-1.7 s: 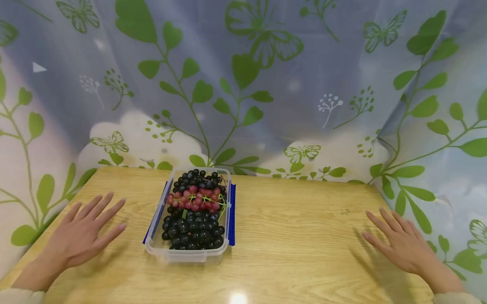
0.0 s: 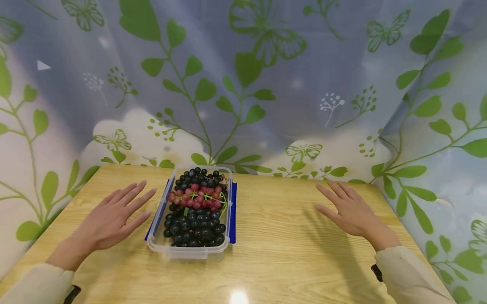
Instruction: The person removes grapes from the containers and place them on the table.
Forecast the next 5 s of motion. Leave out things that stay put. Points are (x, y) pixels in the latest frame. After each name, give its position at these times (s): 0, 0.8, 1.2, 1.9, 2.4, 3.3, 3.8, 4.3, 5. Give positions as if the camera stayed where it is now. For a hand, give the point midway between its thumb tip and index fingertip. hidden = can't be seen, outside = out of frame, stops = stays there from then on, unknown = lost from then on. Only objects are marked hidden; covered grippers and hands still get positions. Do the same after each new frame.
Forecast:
small blue-black grape bunch: (199, 178) (199, 178) (199, 178) (199, 178) (199, 178) (199, 178) (199, 178) (199, 178) (189, 175)
left hand: (157, 200) (164, 196) (167, 198) (170, 199) stops
right hand: (313, 193) (281, 177) (267, 173) (238, 168) (225, 167) unknown

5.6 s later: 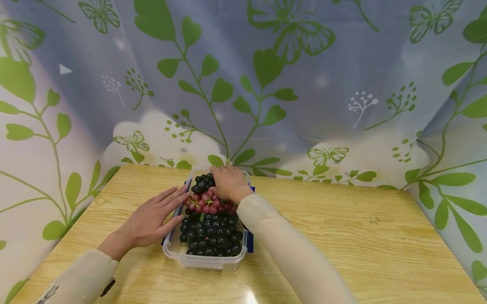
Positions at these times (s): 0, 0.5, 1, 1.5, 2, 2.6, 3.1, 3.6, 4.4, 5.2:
small blue-black grape bunch: (205, 182) (209, 180) (214, 174) (216, 165) (243, 167) (280, 190) (281, 210) (273, 223) (269, 229) (270, 230)
right hand: (213, 179) (215, 176) (217, 168) (219, 155) (243, 155) (274, 175) (278, 195) (271, 205) (265, 214) (264, 213)

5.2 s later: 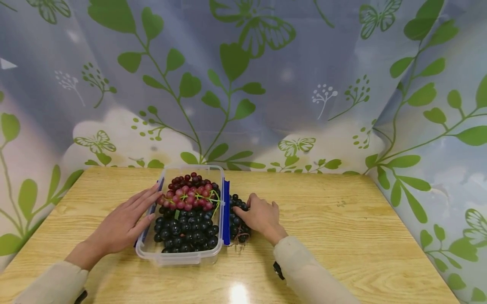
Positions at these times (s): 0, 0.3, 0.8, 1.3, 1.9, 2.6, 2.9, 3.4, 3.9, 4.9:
right hand: (241, 206) (241, 205) (247, 196) (244, 184) (230, 178) (198, 182) (188, 187) (182, 193) (184, 196) (187, 199)

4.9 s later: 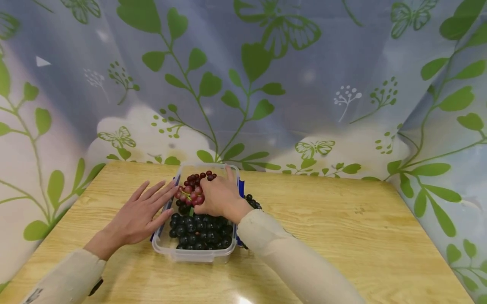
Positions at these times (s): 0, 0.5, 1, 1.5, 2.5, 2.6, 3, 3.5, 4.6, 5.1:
pinkish-red grape bunch: (196, 196) (201, 187) (219, 178) (255, 176) (280, 208) (279, 211) (274, 221) (272, 225) (271, 232) (271, 232)
right hand: (202, 197) (206, 190) (222, 178) (252, 176) (275, 203) (273, 207) (269, 215) (268, 216) (273, 206) (276, 195)

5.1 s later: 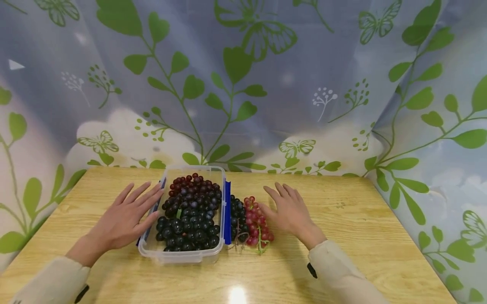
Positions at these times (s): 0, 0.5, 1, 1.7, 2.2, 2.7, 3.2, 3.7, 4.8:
dark purple grape bunch: (196, 198) (196, 198) (196, 198) (196, 198) (196, 198) (196, 198) (196, 198) (181, 202) (181, 200)
right hand: (262, 194) (254, 188) (238, 180) unknown

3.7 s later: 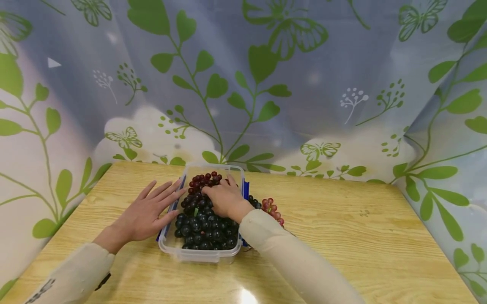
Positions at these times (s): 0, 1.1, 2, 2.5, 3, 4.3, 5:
dark purple grape bunch: (202, 201) (202, 200) (211, 185) (222, 179) (258, 169) (312, 213) (296, 225)
right hand: (209, 199) (209, 194) (213, 177) (225, 164) (255, 158) (308, 197) (296, 210)

